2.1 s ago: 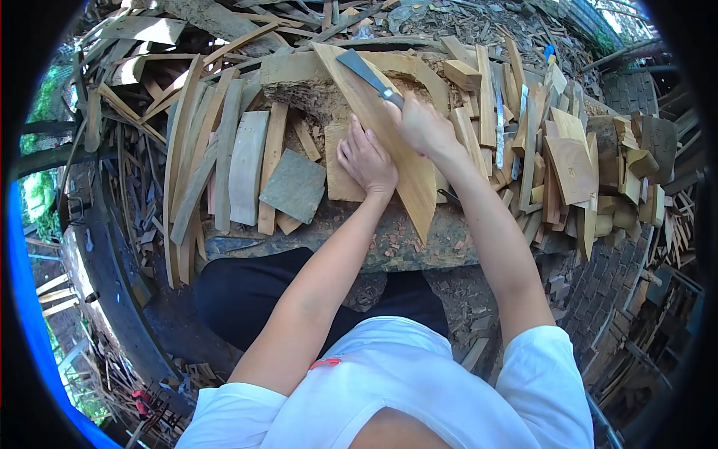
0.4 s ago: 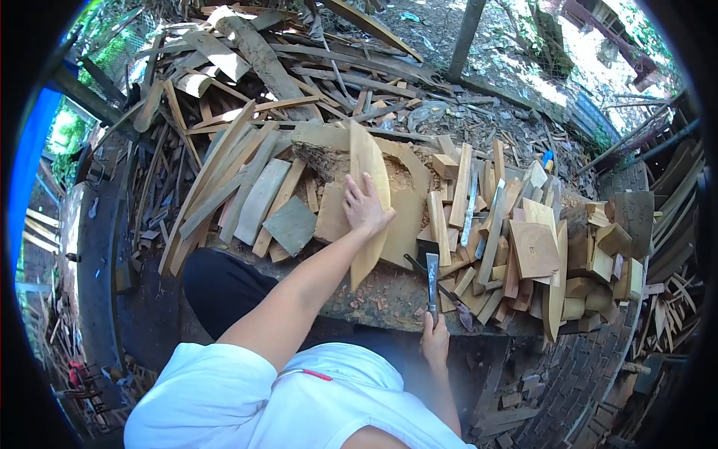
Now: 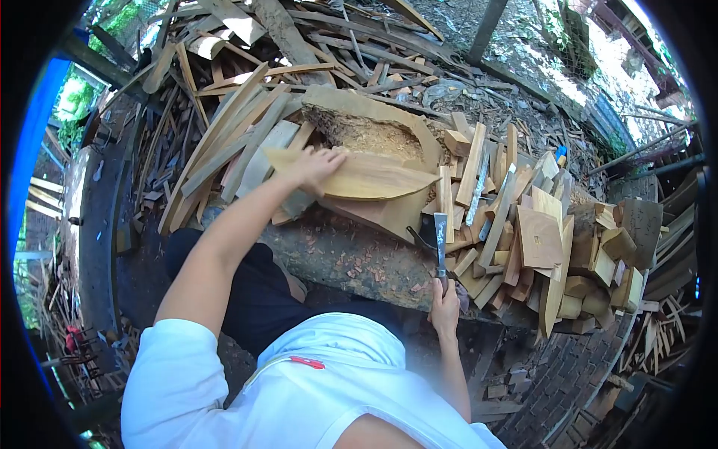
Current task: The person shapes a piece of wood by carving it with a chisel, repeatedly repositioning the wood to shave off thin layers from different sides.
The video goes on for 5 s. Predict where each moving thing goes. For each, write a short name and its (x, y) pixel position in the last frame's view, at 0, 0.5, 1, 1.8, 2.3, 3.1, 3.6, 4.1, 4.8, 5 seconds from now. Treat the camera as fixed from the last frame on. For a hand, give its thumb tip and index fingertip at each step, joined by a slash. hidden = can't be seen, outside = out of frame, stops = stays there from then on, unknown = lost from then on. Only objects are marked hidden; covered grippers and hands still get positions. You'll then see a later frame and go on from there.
curved pointed wooden piece: (357, 175) (330, 165) (349, 142) (360, 149) stops
wide chisel with wooden handle: (441, 259) (399, 249) (400, 252) (402, 247) (394, 235) (398, 238) (401, 244) (406, 246) (386, 214) (404, 242)
left hand: (318, 196)/(345, 153) (302, 171)/(318, 140) (333, 124)/(322, 116) (352, 136)/(328, 120) (352, 135)/(328, 119) (350, 135)/(328, 119) stops
right hand: (438, 280)/(437, 288) (402, 273)/(416, 274) (403, 271)/(414, 272) (406, 268)/(420, 261) (396, 254)/(410, 249) (398, 257)/(412, 252) (402, 261)/(416, 256) (406, 266)/(421, 262) (389, 233)/(403, 228) (403, 260)/(418, 253)

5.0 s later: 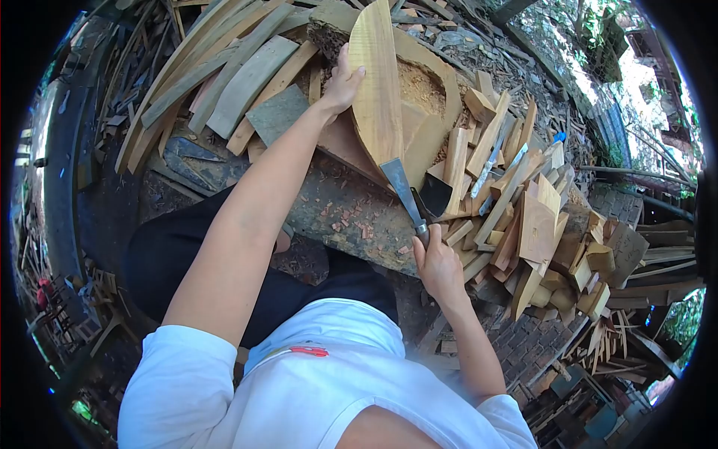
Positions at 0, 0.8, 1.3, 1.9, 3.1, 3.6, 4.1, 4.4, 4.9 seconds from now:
wide chisel with wooden handle: (415, 216) (406, 198) (415, 226) (408, 201) (396, 221) (397, 232) (404, 227) (408, 234) (411, 237)
right hand: (412, 237)/(429, 230) (406, 223)/(424, 218) (414, 248)/(430, 243) (405, 228)/(422, 226) (388, 243)/(405, 247) (390, 254)/(406, 259) (399, 246)/(413, 250) (403, 252)/(417, 255) (406, 256)/(421, 256)

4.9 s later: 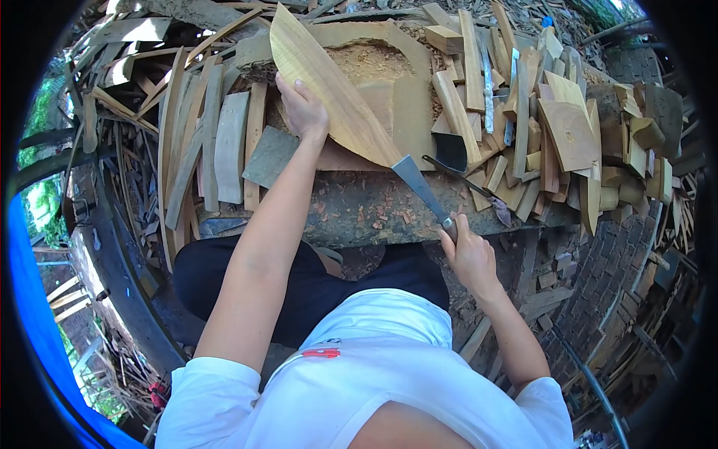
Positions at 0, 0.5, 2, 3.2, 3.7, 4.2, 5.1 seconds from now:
wide chisel with wooden handle: (438, 210) (425, 194) (386, 129) (446, 213) (428, 200) (417, 183) (416, 181)
left hand: (296, 82)/(275, 75) (294, 84)/(279, 75) (298, 81)/(281, 71) (298, 81)/(281, 69) (297, 83)/(296, 73) stops
right hand: (440, 231)/(457, 224) (428, 218)/(449, 213) (392, 150)/(414, 147) (450, 233)/(468, 231) (433, 226)/(452, 220) (421, 209)/(444, 203) (418, 203)/(440, 202)

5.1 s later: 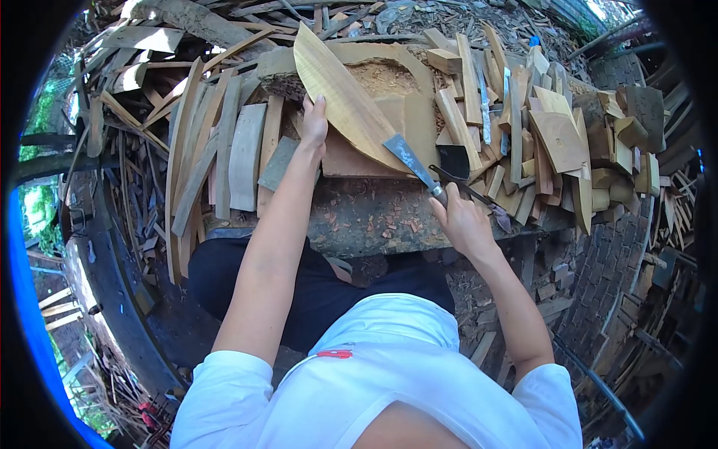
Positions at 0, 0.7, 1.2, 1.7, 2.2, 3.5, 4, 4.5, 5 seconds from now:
curved pointed wooden piece: (347, 107) (344, 106) (343, 105) (343, 103) (342, 102) (344, 91) stops
wide chisel with wooden handle: (429, 182) (400, 137) (392, 130) (390, 149) (394, 163) (415, 177) (413, 160) (433, 177) (430, 181)
right hand: (432, 201)/(451, 200) (405, 157)/(425, 156) (397, 149)/(417, 148) (396, 169)/(417, 165) (399, 183)/(418, 175) (441, 215)/(434, 202) (445, 194)/(441, 180) (459, 209)/(453, 198) (456, 216)/(451, 207)

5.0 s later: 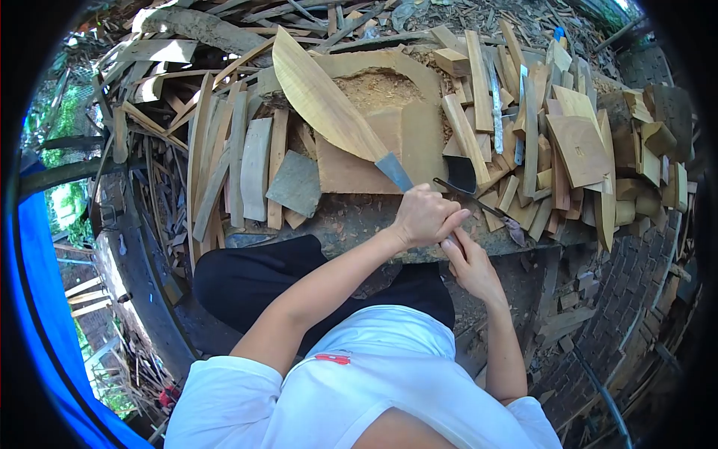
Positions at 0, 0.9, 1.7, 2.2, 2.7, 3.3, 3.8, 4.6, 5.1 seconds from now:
curved pointed wooden piece: (324, 103) (319, 118) (318, 129) (321, 131) (321, 136) (320, 135) (318, 134) (314, 133) (309, 131)
wide chisel with wooden handle: (422, 202) (416, 216) (397, 188) (391, 178) (408, 191) (434, 212) (434, 213) (375, 160) (359, 143)
left hand: (460, 215)/(446, 220) (313, 125)/(305, 130) (306, 135)/(292, 134) (305, 135)/(291, 133) (333, 161)/(307, 155) (334, 163)/(312, 155) (340, 163)/(315, 155) stops
right hand: (445, 242)/(445, 229) (435, 257)/(443, 223) (422, 224)/(423, 189) (417, 212)/(414, 179) (432, 222)/(429, 188) (458, 243)/(455, 209) (454, 245)/(453, 211) (403, 185)/(396, 150) (385, 165)/(381, 133)

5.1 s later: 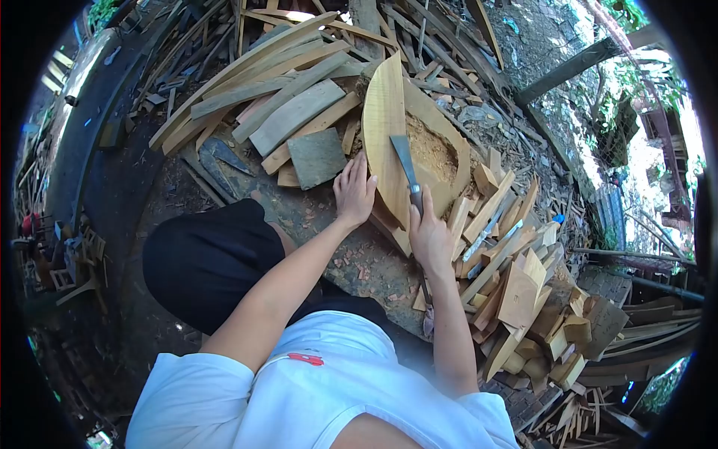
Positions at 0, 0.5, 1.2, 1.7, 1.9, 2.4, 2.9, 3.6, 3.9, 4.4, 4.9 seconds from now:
wide chisel with wooden handle: (412, 180) (407, 128) (406, 92) (406, 121) (405, 78) (402, 152) (402, 89) (400, 206) (389, 158) (390, 172) (403, 217)
right hand: (416, 209)/(429, 187) (408, 156)/(423, 140) (408, 111)/(421, 101) (409, 146)/(425, 131) (405, 94)/(418, 90) (402, 182)/(420, 162) (399, 108)/(414, 100) (403, 240)/(418, 214) (392, 187)/(406, 164) (395, 202)/(409, 177) (407, 251)/(422, 225)

